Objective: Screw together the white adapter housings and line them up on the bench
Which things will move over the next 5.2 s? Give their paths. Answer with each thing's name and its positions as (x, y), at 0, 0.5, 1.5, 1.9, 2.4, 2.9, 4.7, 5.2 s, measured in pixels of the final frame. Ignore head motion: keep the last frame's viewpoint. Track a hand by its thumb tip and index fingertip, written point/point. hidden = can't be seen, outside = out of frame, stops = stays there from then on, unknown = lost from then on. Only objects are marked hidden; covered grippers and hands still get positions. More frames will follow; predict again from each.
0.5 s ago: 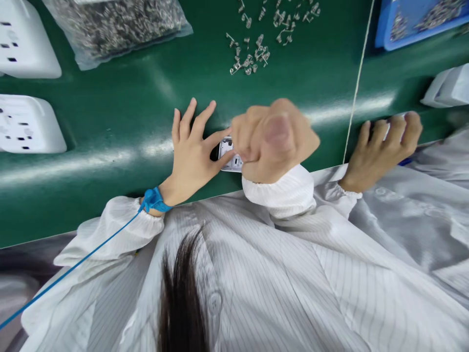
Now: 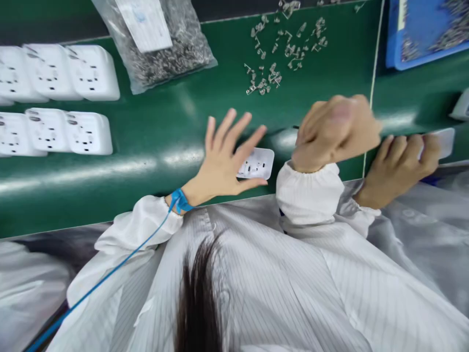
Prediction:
thin black-handled screwdriver: hidden hidden (296, 132) (321, 135) (319, 131) (318, 135) hidden (279, 152)
white adapter housing: (255, 163) (160, 132) (122, 124) stops
white adapter housing: hidden hidden hidden hidden (386, 112) (386, 112) (252, 169) (262, 166)
left hand: (266, 178)/(263, 135) (179, 143)/(150, 132) (229, 177)/(232, 143) (231, 178)/(240, 139) unknown

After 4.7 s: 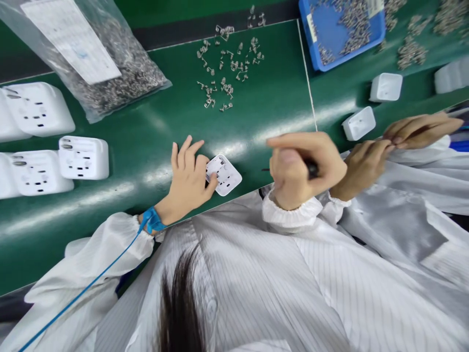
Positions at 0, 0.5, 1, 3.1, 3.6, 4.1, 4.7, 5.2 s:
thin black-handled screwdriver: hidden (248, 154) (239, 152) (257, 157) (247, 164) (232, 173) (214, 133) (213, 139)
white adapter housing: (224, 175) (231, 171) (229, 168) hidden (67, 163) stops
white adapter housing: (359, 123) (359, 123) (359, 123) (359, 123) (293, 121) (216, 156) (221, 159) (219, 160)
left hand: (217, 173)/(210, 164) (230, 201)/(228, 175) (242, 210)/(233, 173) unknown

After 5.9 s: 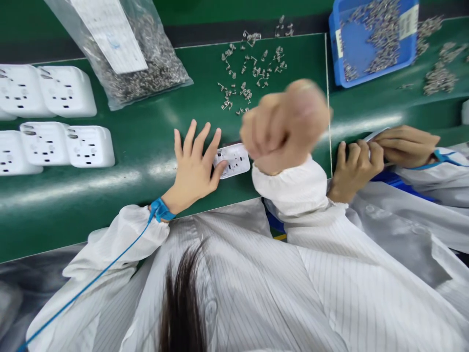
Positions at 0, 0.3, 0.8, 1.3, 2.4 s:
thin black-handled screwdriver: (254, 130) (266, 124) (250, 137) (269, 132) hidden
white adapter housing: (232, 160) (228, 164) (129, 149) (88, 151) (88, 151)
white adapter housing: hidden hidden hidden (402, 129) (303, 138)
left hand: (229, 164)/(225, 134) (232, 171)/(231, 156) (142, 156)/(114, 152) (210, 170)/(215, 142) (226, 171)/(230, 142)

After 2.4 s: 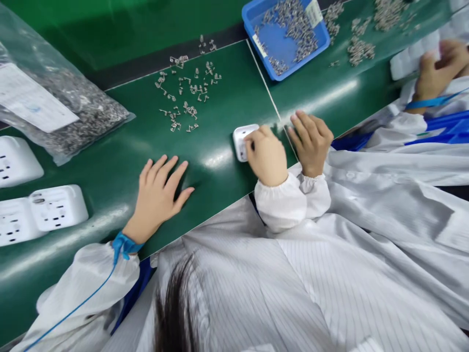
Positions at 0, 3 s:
white adapter housing: (247, 142) (82, 199)
left hand: (192, 190)/(187, 162) outside
right hand: (244, 146)/(242, 149) (178, 176)/(196, 175)

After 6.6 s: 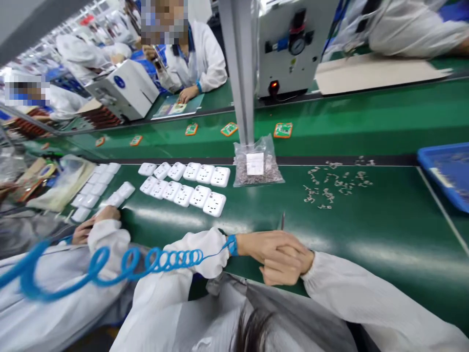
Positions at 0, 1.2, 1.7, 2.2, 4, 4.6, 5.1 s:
thin black-handled screwdriver: (282, 227) (275, 226) (274, 221) (272, 214) hidden (326, 238) (332, 241)
white adapter housing: hidden outside outside outside (344, 253) (319, 245) (320, 250)
right hand: (259, 215)/(237, 227) outside unknown

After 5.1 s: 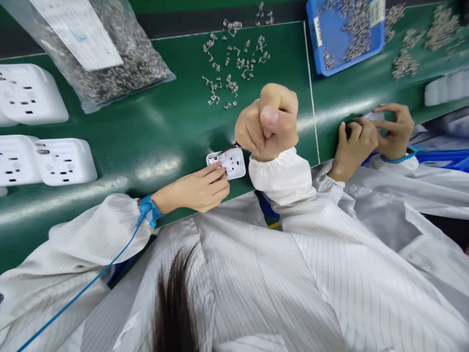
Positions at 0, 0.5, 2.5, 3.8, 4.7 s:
thin black-handled screwdriver: (236, 147) (226, 160) hidden (272, 153) (233, 144)
white adapter housing: (226, 164) (224, 169) (93, 162) (69, 159) (69, 159)
white adapter housing: (392, 81) (392, 81) (392, 81) (255, 158) (233, 163)
left hand: (223, 196)/(225, 187) (222, 195)/(223, 188) (125, 166)/(92, 162) (222, 180)/(232, 178) (219, 183)/(227, 184)
right hand: (262, 103)/(263, 114) (232, 145)/(244, 147) unknown

